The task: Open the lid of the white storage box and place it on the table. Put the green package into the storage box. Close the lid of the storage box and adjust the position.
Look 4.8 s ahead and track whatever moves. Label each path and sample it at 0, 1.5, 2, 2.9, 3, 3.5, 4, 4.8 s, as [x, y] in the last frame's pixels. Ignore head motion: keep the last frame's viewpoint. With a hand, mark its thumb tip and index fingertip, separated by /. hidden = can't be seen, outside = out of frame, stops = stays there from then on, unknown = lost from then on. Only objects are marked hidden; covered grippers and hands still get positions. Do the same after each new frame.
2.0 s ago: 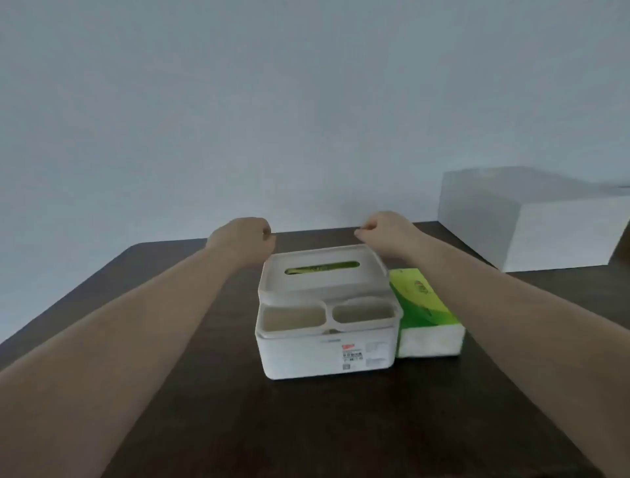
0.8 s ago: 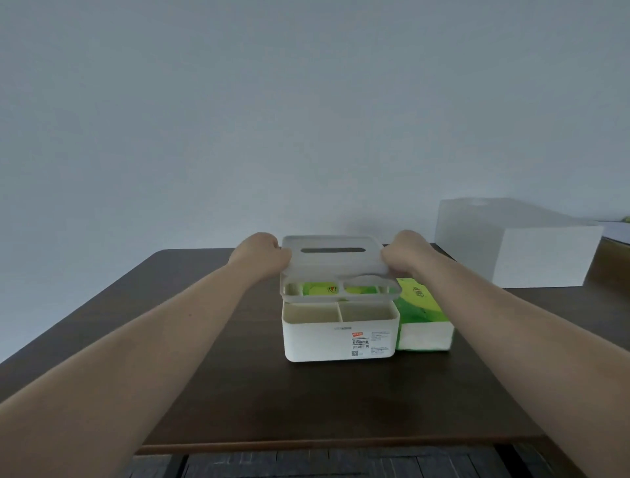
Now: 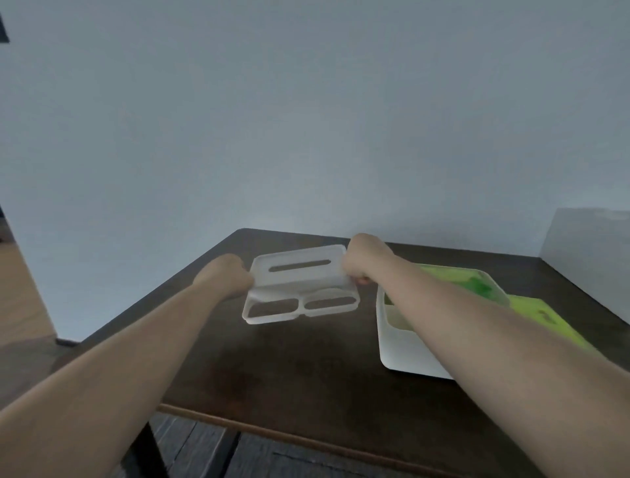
white slotted lid: [300, 282] [300, 306] [300, 306] [300, 306] [300, 306] [300, 306] [300, 306] [286, 304]
green tissue pack: [455, 282] [452, 291] [458, 284] [401, 261] [400, 263] [372, 276] stops
green tissue pack: [544, 320] [544, 320] [555, 349] [505, 234] [480, 240] [451, 288] stops
left hand: [239, 279]/[237, 282] [413, 263]/[384, 278] [399, 252]/[398, 245] [363, 261]/[359, 268] [359, 261]/[356, 271] [335, 266]/[333, 276] [284, 267]/[283, 271] [251, 282]/[251, 290]
right hand: [367, 274]/[364, 278] [506, 272]/[503, 274] [510, 315]/[526, 304] [479, 238]/[492, 179] [458, 252]/[452, 187] [434, 311]/[393, 259] [385, 237]/[385, 239] [327, 293]/[328, 298]

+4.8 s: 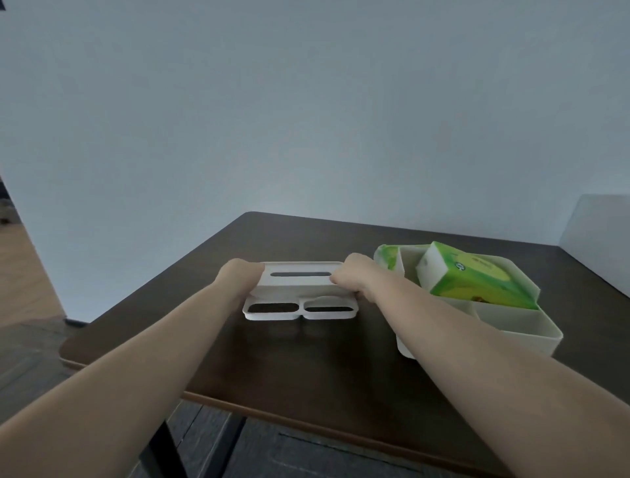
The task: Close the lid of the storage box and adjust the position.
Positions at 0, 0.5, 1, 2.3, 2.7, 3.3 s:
white slotted lid: [300, 289] [373, 237] [476, 262] hidden [466, 284] [470, 284]
white storage box: [489, 320] [489, 320] [489, 320] [489, 320] [489, 320] [486, 336]
left hand: [263, 265]/[262, 274] [313, 218]/[311, 230] [396, 233]/[398, 241] unknown
right hand: [342, 279]/[343, 284] [426, 222]/[437, 230] [533, 256]/[532, 269] unknown

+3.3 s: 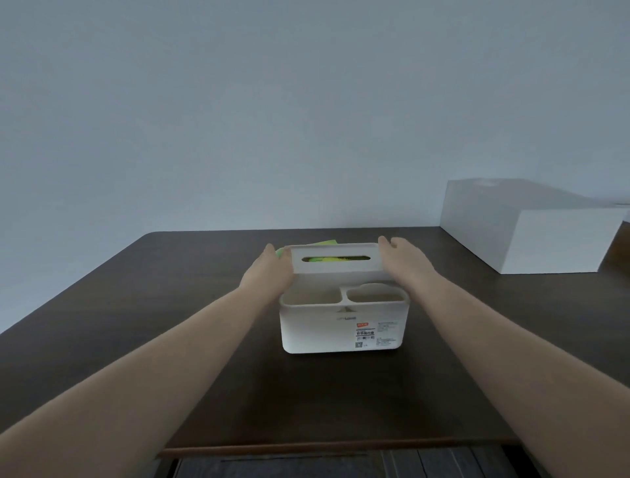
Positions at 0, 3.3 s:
white slotted lid: [341, 274] [426, 208]
white storage box: [344, 320] [432, 224]
green tissue pack: [335, 259] [425, 201]
left hand: [285, 246]/[273, 249] [397, 214]/[398, 223]
right hand: [384, 236]/[389, 247] [466, 217]/[464, 223]

